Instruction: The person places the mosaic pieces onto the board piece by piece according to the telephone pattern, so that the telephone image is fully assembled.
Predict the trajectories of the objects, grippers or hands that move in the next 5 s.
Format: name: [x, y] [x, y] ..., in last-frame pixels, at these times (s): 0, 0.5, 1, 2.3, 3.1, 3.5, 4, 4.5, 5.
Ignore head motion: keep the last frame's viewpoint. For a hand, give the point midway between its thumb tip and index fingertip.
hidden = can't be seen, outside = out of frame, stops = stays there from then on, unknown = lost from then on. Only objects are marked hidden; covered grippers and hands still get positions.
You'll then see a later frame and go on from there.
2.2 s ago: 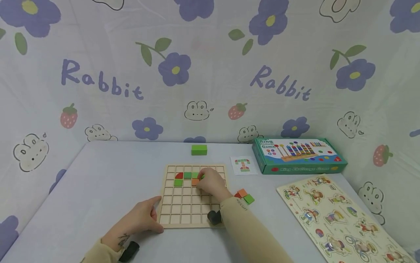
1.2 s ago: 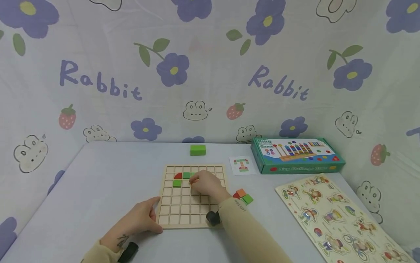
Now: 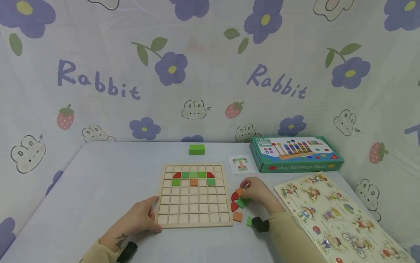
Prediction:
orange square tile: [240, 191] [239, 189] [231, 176] [194, 190] stops
orange square tile: [238, 217] [238, 217] [238, 217] [238, 217] [238, 217] [237, 216] [237, 216] [227, 198] [198, 196]
right hand: [242, 187] [241, 186] [235, 175] [202, 183] [232, 189] [241, 205] [241, 210] [230, 193] [204, 191]

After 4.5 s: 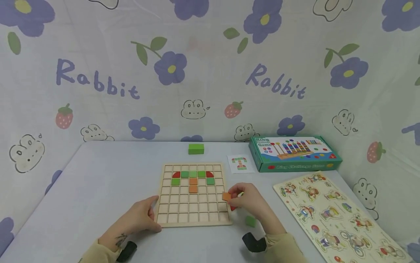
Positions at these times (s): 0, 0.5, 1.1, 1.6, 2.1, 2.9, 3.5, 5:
orange square tile: [226, 197] [198, 196] [193, 197] stops
red quarter-circle tile: [233, 195] [233, 195] [233, 195] [233, 195] [233, 196] [233, 196] [232, 197] [209, 192]
right hand: [229, 192] [204, 190] [201, 193] [201, 192] [215, 180] [235, 187] [237, 189] [215, 186]

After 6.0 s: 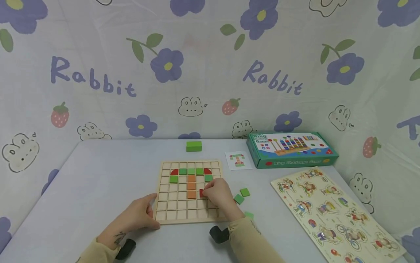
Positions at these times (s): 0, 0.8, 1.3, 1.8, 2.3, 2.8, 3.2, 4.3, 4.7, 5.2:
red quarter-circle tile: [232, 202] [232, 202] [232, 202] [232, 202] [232, 202] [232, 202] [231, 202] [225, 186] [218, 179] [195, 186]
right hand: [209, 186] [208, 187] [207, 188] [206, 188] [209, 183] [235, 178] [233, 196] [227, 183] [219, 175] [200, 178]

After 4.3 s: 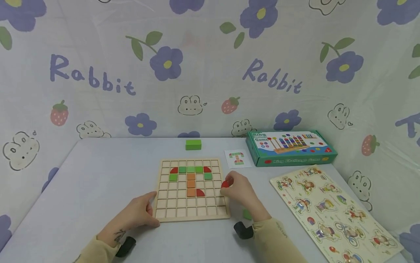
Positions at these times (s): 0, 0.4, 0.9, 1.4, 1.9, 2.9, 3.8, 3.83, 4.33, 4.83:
red quarter-circle tile: [225, 184] [218, 177] [194, 184] [183, 190] stops
lime green square tile: [244, 190] [244, 190] [244, 190] [244, 190] [244, 190] [244, 190] [244, 190] [244, 190] [227, 184] [203, 199]
right hand: [226, 181] [219, 173] [200, 176] [190, 183] [188, 186] [240, 174] [247, 185] [247, 185] [231, 181] [210, 194]

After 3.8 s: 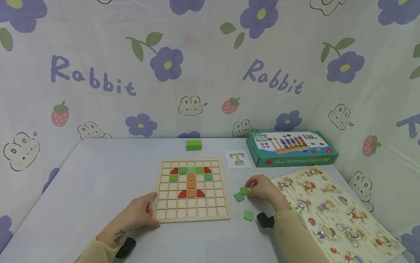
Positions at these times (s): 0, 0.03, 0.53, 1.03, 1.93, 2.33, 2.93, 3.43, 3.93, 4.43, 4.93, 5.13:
lime green square tile: [244, 191] [244, 191] [227, 184] [204, 200] stops
green square tile: [239, 197] [239, 197] [239, 197] [239, 197] [239, 197] [239, 196] [239, 197] [222, 187] [185, 199] [183, 202] stops
right hand: [247, 186] [247, 186] [232, 182] [210, 194] [227, 183] [241, 190] [242, 191] [226, 184] [194, 194] [193, 196] [208, 180] [232, 180]

